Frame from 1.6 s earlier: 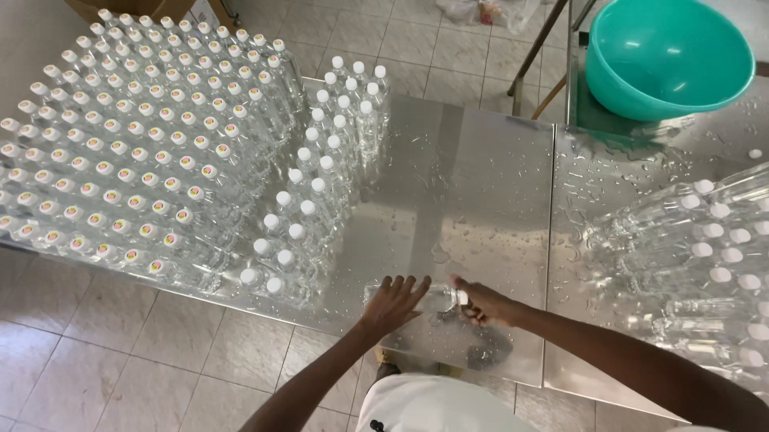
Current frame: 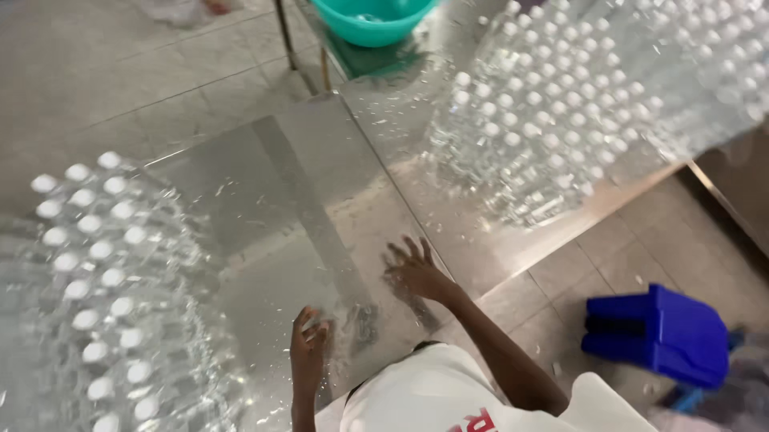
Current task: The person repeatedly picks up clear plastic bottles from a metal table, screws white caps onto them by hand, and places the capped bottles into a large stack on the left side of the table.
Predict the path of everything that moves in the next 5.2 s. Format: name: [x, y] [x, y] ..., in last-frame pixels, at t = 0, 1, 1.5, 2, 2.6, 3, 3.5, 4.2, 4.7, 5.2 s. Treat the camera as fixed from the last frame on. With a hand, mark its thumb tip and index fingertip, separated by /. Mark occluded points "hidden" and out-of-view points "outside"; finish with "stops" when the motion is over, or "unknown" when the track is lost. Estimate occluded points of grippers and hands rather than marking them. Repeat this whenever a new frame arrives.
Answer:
clear plastic bottle with white cap: hidden [553, 212] [432, 297] [323, 321] [315, 322] [315, 320] [330, 323] [345, 322] [372, 333] [374, 341]
left hand: [323, 328]/[305, 310] [453, 306]/[443, 285] [453, 297]/[428, 264] [334, 317]/[323, 312] [334, 324]/[305, 301] [341, 331]/[309, 298] [344, 315]/[326, 311] [374, 333]/[336, 303] [391, 361]/[364, 314] [403, 371]/[369, 323]
right hand: [398, 270]/[390, 257] [555, 208]/[578, 202] [444, 279]/[439, 257] [390, 291]/[384, 275] [383, 300]/[373, 284] [387, 300]/[376, 285] [395, 287]/[380, 274] [392, 297]/[372, 277] [389, 303]/[420, 303] [394, 312]/[400, 304]

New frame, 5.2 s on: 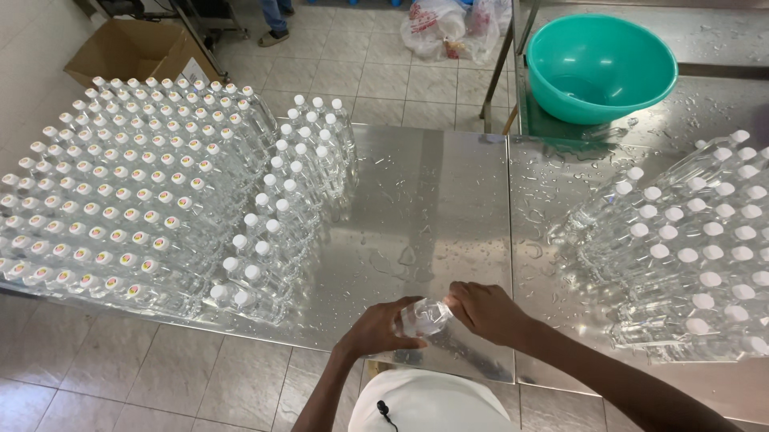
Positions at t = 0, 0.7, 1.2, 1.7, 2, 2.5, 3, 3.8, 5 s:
clear plastic bottle with white cap: [417, 320] [409, 322] [392, 354] [377, 310] [363, 244] [321, 188] [317, 191] [327, 193] [327, 193]
left hand: [424, 348]/[424, 301] [419, 348]/[417, 304] [391, 354]/[417, 347] [376, 318]/[393, 291] [370, 261]/[355, 233] [347, 303]/[335, 281] [349, 294]/[344, 274] [375, 306]/[376, 291] [478, 310]/[480, 309]
right hand: [448, 304]/[456, 305] [436, 291]/[460, 315] [420, 322]/[433, 322] [409, 295]/[416, 314] [363, 230]/[371, 229] [312, 178]/[324, 171] [303, 174]/[323, 167] [429, 290]/[417, 275] [487, 328]/[493, 300]

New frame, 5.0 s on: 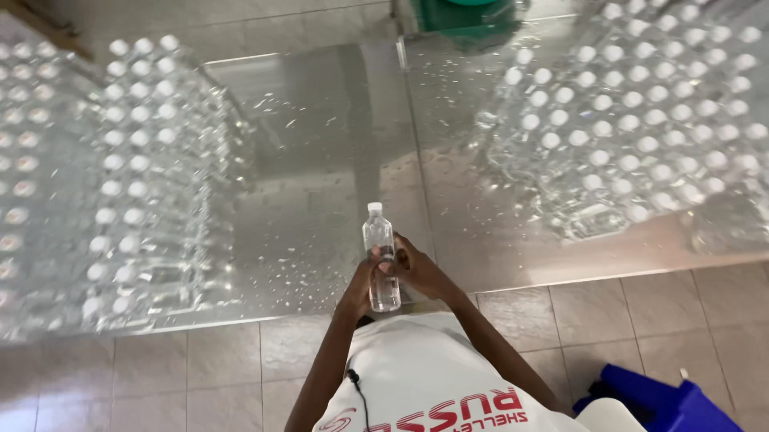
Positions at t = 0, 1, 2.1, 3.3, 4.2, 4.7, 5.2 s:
clear plastic bottle with white cap: [381, 259] [311, 259] [294, 252] [317, 292] [320, 285] [316, 283] [278, 225]
left hand: [377, 248]/[388, 243] [307, 254]/[311, 252] [287, 276]/[282, 234] [306, 315]/[311, 276] [303, 297]/[309, 268] [300, 287]/[309, 266] [272, 241]/[249, 218]
right hand: [383, 266]/[394, 232] [352, 278]/[349, 260] [341, 271]/[338, 244] [331, 271]/[338, 264] [325, 239]/[355, 254] [321, 238]/[345, 252] [254, 212]/[259, 205]

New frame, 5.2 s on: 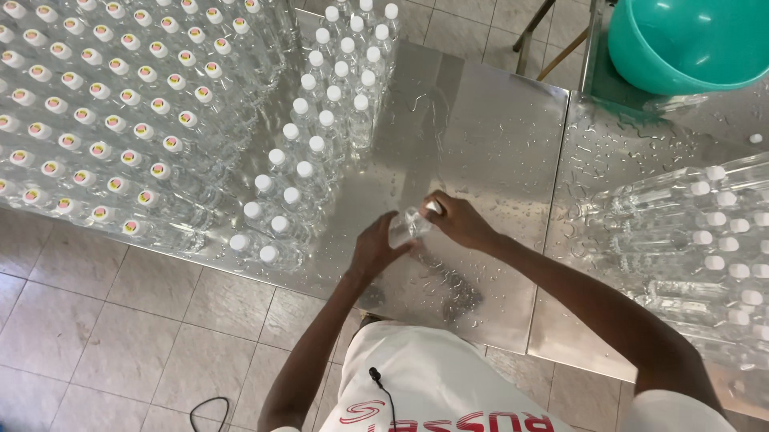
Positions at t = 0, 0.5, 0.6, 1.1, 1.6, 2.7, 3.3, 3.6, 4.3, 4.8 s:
clear plastic bottle with white cap: [408, 226] [357, 150] stops
clear plastic bottle with white cap: hidden hidden hidden hidden hidden [513, 301] [479, 338] [480, 322] [471, 326] [459, 347]
left hand: [416, 244]/[398, 212] [368, 188]/[366, 186] [364, 180]/[360, 178] [358, 190]/[357, 185] [418, 267]/[420, 254] [527, 329]/[517, 288] [492, 361]/[492, 311] [481, 352]/[484, 308] [476, 353]/[483, 319] [460, 363]/[470, 353]
right hand: [425, 215]/[426, 208] [349, 131]/[357, 120] [352, 138]/[358, 116] [529, 274]/[498, 257] [657, 317]/[688, 323] [523, 332]/[519, 297] [529, 332]/[512, 310] [522, 302]/[505, 288] [519, 314]/[501, 294] [499, 349]/[496, 333]

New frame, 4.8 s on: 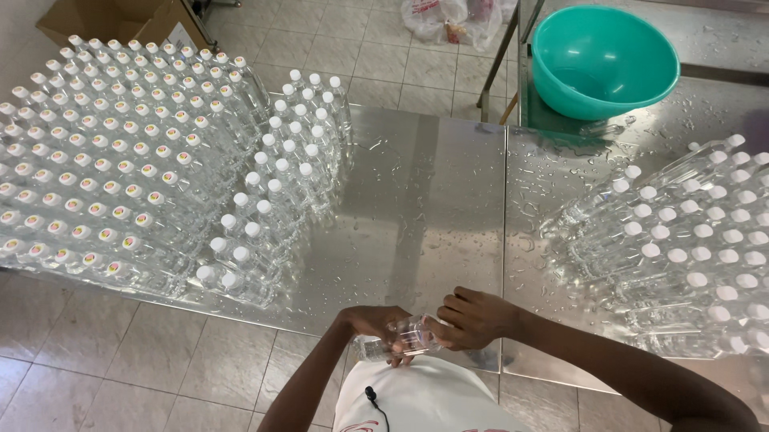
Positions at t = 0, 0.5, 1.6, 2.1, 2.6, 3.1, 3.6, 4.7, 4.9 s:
clear plastic bottle with white cap: [400, 338] [400, 316] [349, 252] [311, 212] stops
clear plastic bottle with white cap: hidden hidden hidden hidden hidden hidden [618, 265] [436, 286] [430, 285]
left hand: [401, 353]/[415, 348] [414, 326]/[417, 303] [360, 266]/[342, 240] [321, 229]/[320, 228] [338, 254]/[340, 250] [391, 284]/[392, 274] [456, 314]/[461, 309] [387, 299]/[390, 292] [379, 299]/[384, 292]
right hand: [437, 337]/[430, 320] [434, 278]/[426, 276] [348, 244]/[352, 238] [295, 209]/[305, 195] [425, 280]/[438, 256] [592, 277]/[627, 284] [600, 260]/[624, 272] [429, 286]/[434, 289] [422, 286]/[426, 293]

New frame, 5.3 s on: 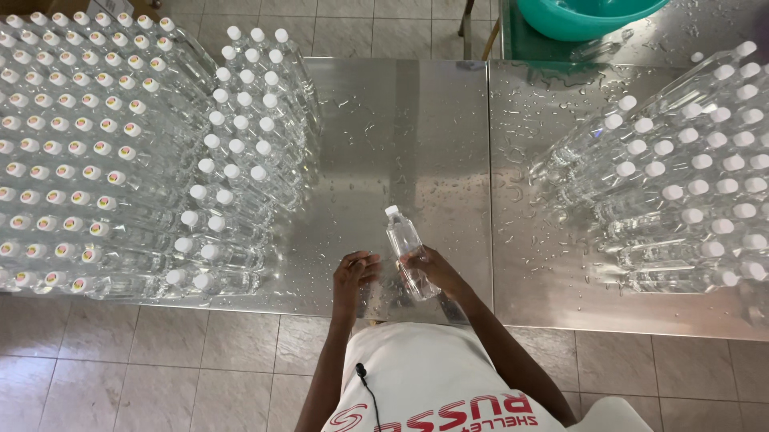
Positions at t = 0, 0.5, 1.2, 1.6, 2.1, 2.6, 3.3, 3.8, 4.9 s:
clear plastic bottle with white cap: [411, 254] [425, 246] [417, 278] [419, 301] [406, 307] [440, 322] [379, 275] [383, 312] [279, 227]
left hand: [362, 260]/[368, 253] [373, 230]/[381, 221] [400, 239]/[410, 222] [384, 242]/[380, 246] [360, 249]/[355, 261] [405, 245]/[402, 277] [338, 209]/[334, 223] [327, 234]/[324, 255] [263, 303]/[270, 283]
right hand: [405, 258]/[407, 258] [412, 277]/[415, 240] [408, 309]/[421, 270] [446, 280]/[392, 292] [445, 315]/[412, 300] [483, 346]/[432, 354] [391, 323]/[392, 273] [428, 310]/[378, 332] [272, 238]/[288, 207]

